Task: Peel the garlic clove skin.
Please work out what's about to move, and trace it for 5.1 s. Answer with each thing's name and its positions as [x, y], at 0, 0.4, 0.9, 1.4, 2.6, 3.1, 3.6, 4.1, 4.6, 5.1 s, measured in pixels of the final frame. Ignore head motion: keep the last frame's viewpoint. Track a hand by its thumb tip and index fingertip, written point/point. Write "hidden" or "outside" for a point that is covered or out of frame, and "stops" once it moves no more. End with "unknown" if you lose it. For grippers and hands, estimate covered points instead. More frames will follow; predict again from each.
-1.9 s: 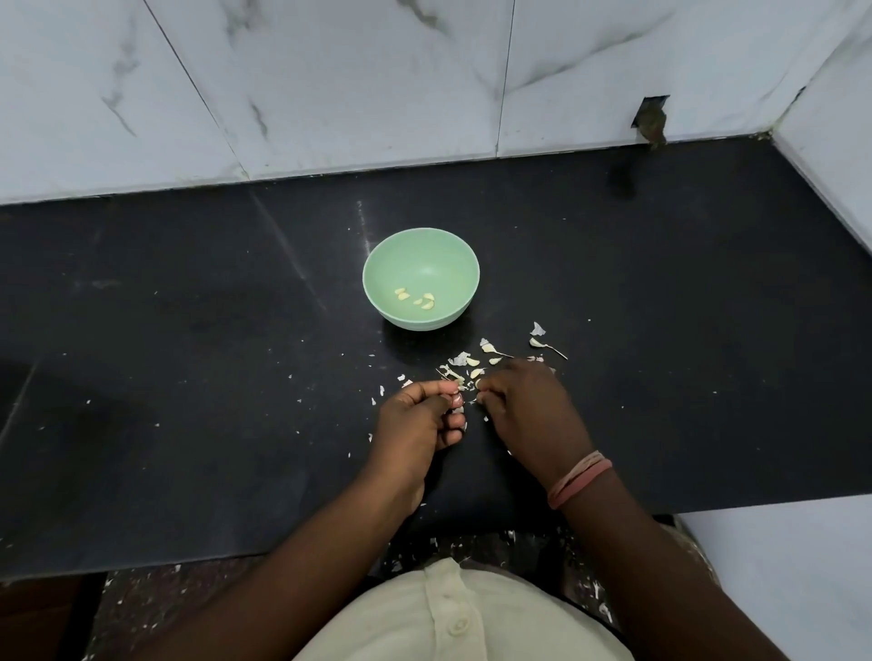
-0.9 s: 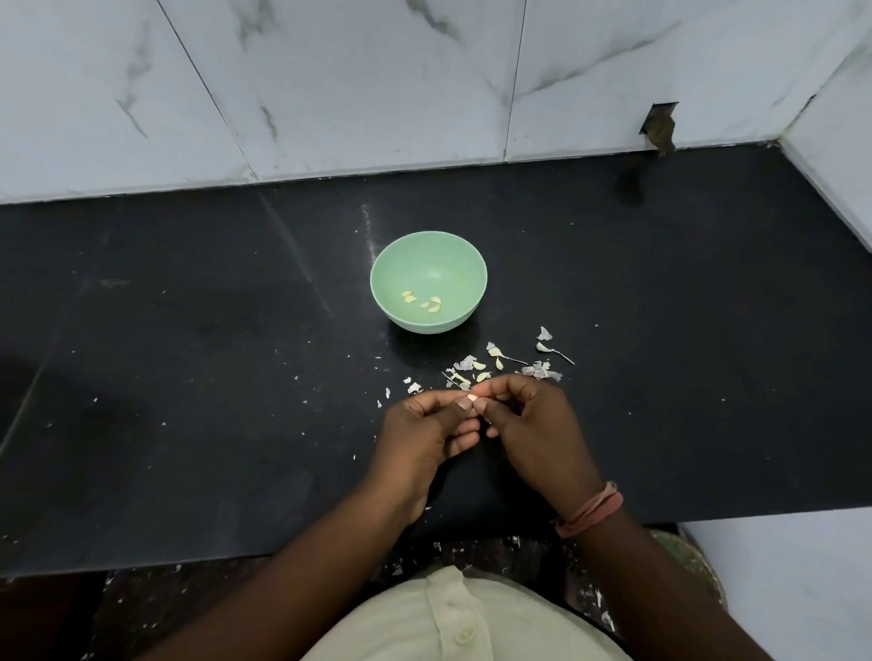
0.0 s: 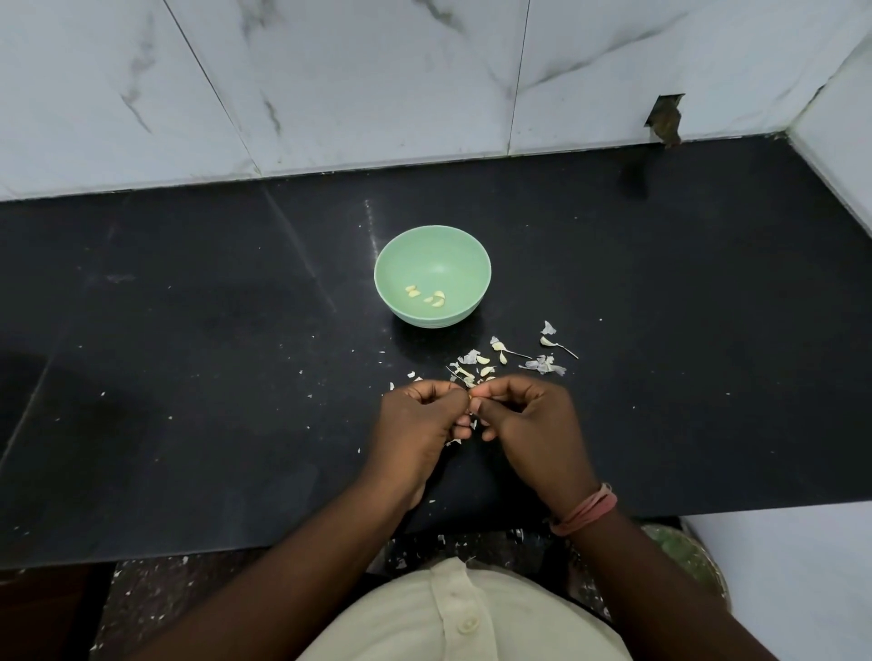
small garlic clove: [470, 394] [462, 385] [464, 381] [465, 382] [462, 393] [468, 387] [461, 382] [456, 384] [457, 407] [457, 407]
left hand: [461, 402]/[467, 404] [456, 391]/[468, 395] [447, 391]/[458, 391] [454, 389]/[464, 382] [454, 395]/[463, 384] [459, 388]/[459, 379] [449, 384]/[460, 378] [450, 388]/[455, 382] [449, 410]/[459, 415] [460, 413]/[462, 417]
right hand: [478, 402]/[471, 397] [472, 393]/[464, 385] [474, 385]/[466, 384] [470, 385]/[464, 388] [466, 400]/[463, 408] [475, 394]/[468, 395] [483, 391]/[475, 395] [466, 388]/[461, 381] [466, 405]/[458, 414] [466, 408]/[459, 415]

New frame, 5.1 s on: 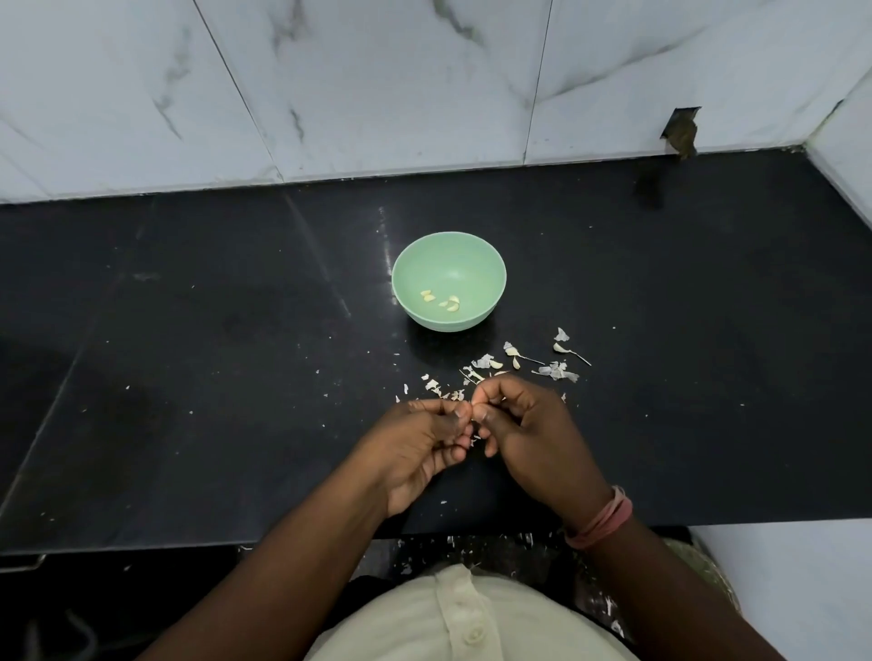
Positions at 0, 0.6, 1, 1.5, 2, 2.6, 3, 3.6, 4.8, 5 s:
small garlic clove: [471, 409] [466, 398] [465, 384] [463, 367] [453, 371] [460, 376] [460, 389] [464, 392] [459, 384] [456, 382]
left hand: [474, 415]/[476, 419] [469, 409]/[472, 404] [463, 388]/[464, 394] [471, 373]/[474, 375] [457, 378]/[463, 371] [457, 385]/[455, 368] [456, 389]/[451, 377] [455, 386]/[447, 376] [458, 388]/[442, 362] [453, 385]/[444, 363]
right hand: [480, 411]/[473, 417] [477, 401]/[469, 405] [460, 394]/[460, 391] [477, 371]/[472, 368] [481, 375]/[474, 373] [477, 377]/[476, 368] [468, 391]/[463, 378] [470, 391]/[463, 398] [478, 381]/[466, 388] [479, 381]/[471, 375]

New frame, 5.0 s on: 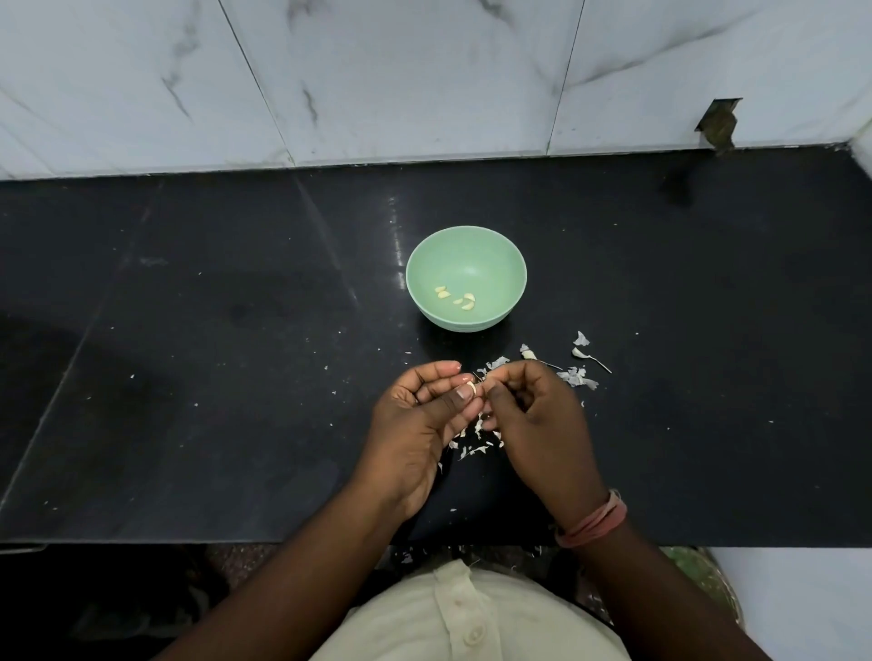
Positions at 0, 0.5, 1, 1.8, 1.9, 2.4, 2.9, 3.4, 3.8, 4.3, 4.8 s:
left hand: [469, 392]/[460, 368] [462, 386]/[457, 369] [469, 391]/[468, 377] [469, 390]/[473, 390] [469, 391]/[474, 391] [469, 397]/[471, 405] [471, 393]/[480, 396] [477, 394]/[479, 401] [468, 403]/[472, 409] [469, 399]/[473, 406] [468, 393]/[476, 399]
right hand: [495, 388]/[488, 381] [490, 381]/[490, 380] [482, 396]/[475, 391] [485, 390]/[478, 388] [485, 392]/[478, 389] [488, 399]/[473, 398] [488, 392]/[478, 394] [486, 398]/[482, 389] [479, 404]/[475, 400] [478, 400]/[470, 392] [481, 396]/[476, 388]

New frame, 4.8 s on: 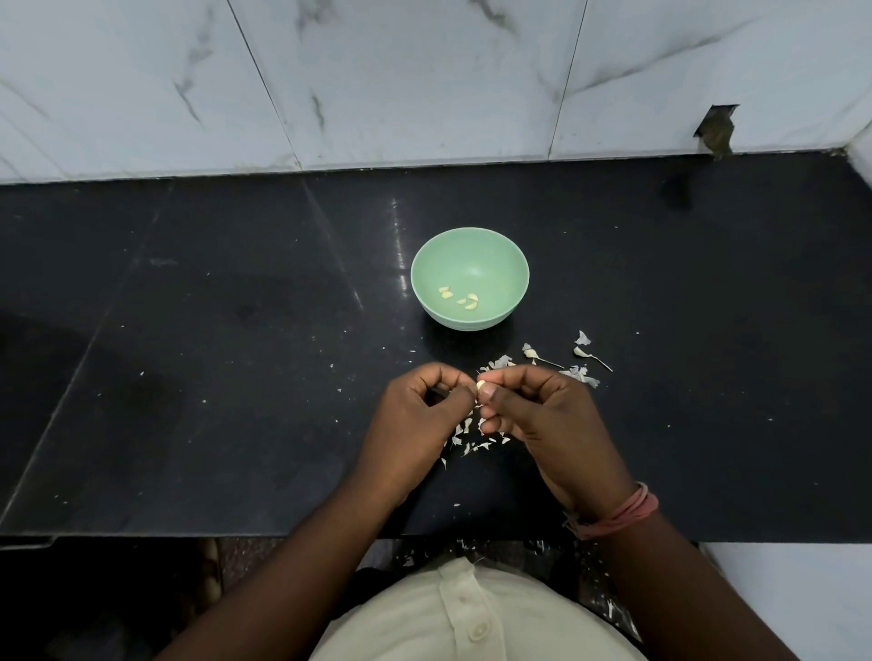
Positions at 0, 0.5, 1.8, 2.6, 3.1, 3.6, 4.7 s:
left hand: [472, 388]/[480, 393] [474, 391]/[480, 396] [468, 388]/[470, 395] [446, 400]/[470, 396] [484, 396]/[491, 385] [474, 396]/[487, 397] [485, 389]/[493, 386]
right hand: [485, 391]/[480, 383] [486, 392]/[482, 390] [482, 395]/[464, 379] [496, 393]/[495, 383] stops

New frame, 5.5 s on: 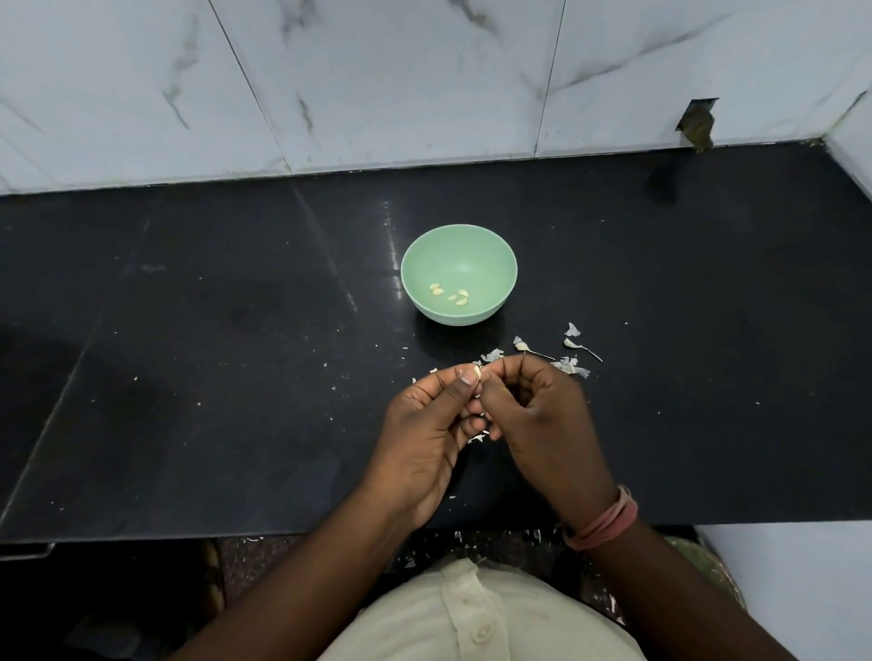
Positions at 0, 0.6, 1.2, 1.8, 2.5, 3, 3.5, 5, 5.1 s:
small garlic clove: [478, 372] [483, 385] [480, 392] [472, 374] [468, 346] [469, 352] [467, 366] hidden hidden
left hand: [473, 376]/[489, 377] [482, 391]/[489, 379] [475, 392]/[484, 383] [467, 375]/[474, 368] [464, 348]/[465, 342] [462, 356]/[474, 348] [462, 362]/[471, 355] [434, 344]/[473, 359] [427, 338]/[464, 353]
right hand: [482, 377]/[478, 383] [485, 387]/[484, 397] [526, 366]/[533, 412] [485, 371]/[481, 371] [469, 352]/[472, 360] [476, 349]/[472, 361] [497, 348]/[512, 377] [479, 374]/[459, 361] [464, 378]/[444, 353]

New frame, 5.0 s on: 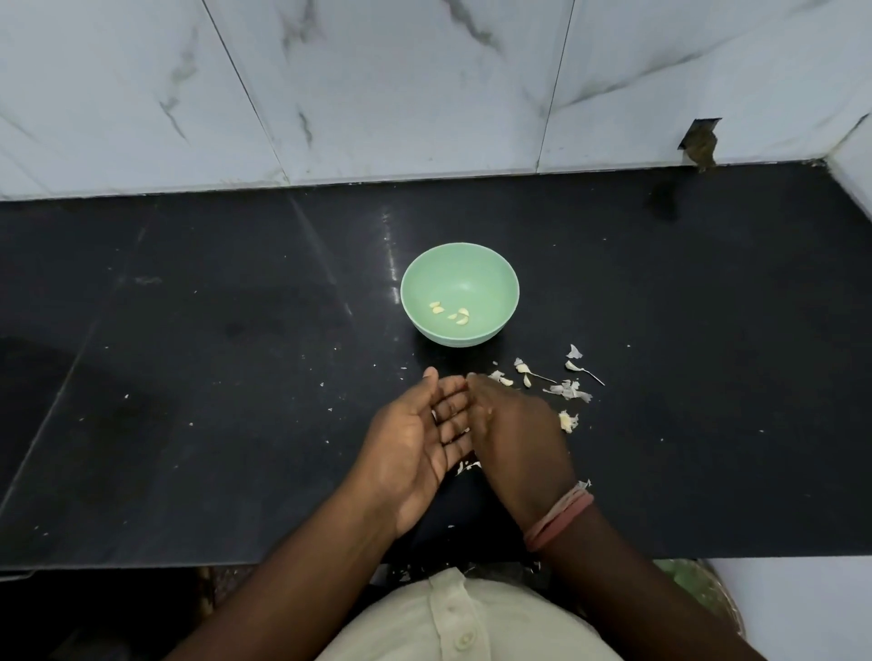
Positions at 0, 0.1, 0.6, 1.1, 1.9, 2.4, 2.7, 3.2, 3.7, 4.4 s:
small garlic clove: hidden hidden hidden [469, 394] [467, 389] [475, 391] [461, 393] [454, 396] [451, 400] [457, 394]
left hand: [434, 371]/[474, 386] [427, 365]/[465, 379] [453, 386]/[472, 378] [462, 401]/[462, 388] [461, 395]/[462, 380] [469, 400]/[469, 384] [463, 403]/[466, 381] [461, 403]/[467, 386] [448, 399]/[458, 388] [457, 406]/[457, 377]
right hand: [480, 402]/[459, 387] [465, 408]/[444, 380] [499, 373]/[491, 353] [482, 393]/[465, 399] [481, 388]/[469, 386] [477, 397]/[479, 402] [505, 396]/[486, 399] [516, 372]/[538, 435] [461, 409]/[460, 402] [466, 406]/[466, 397]

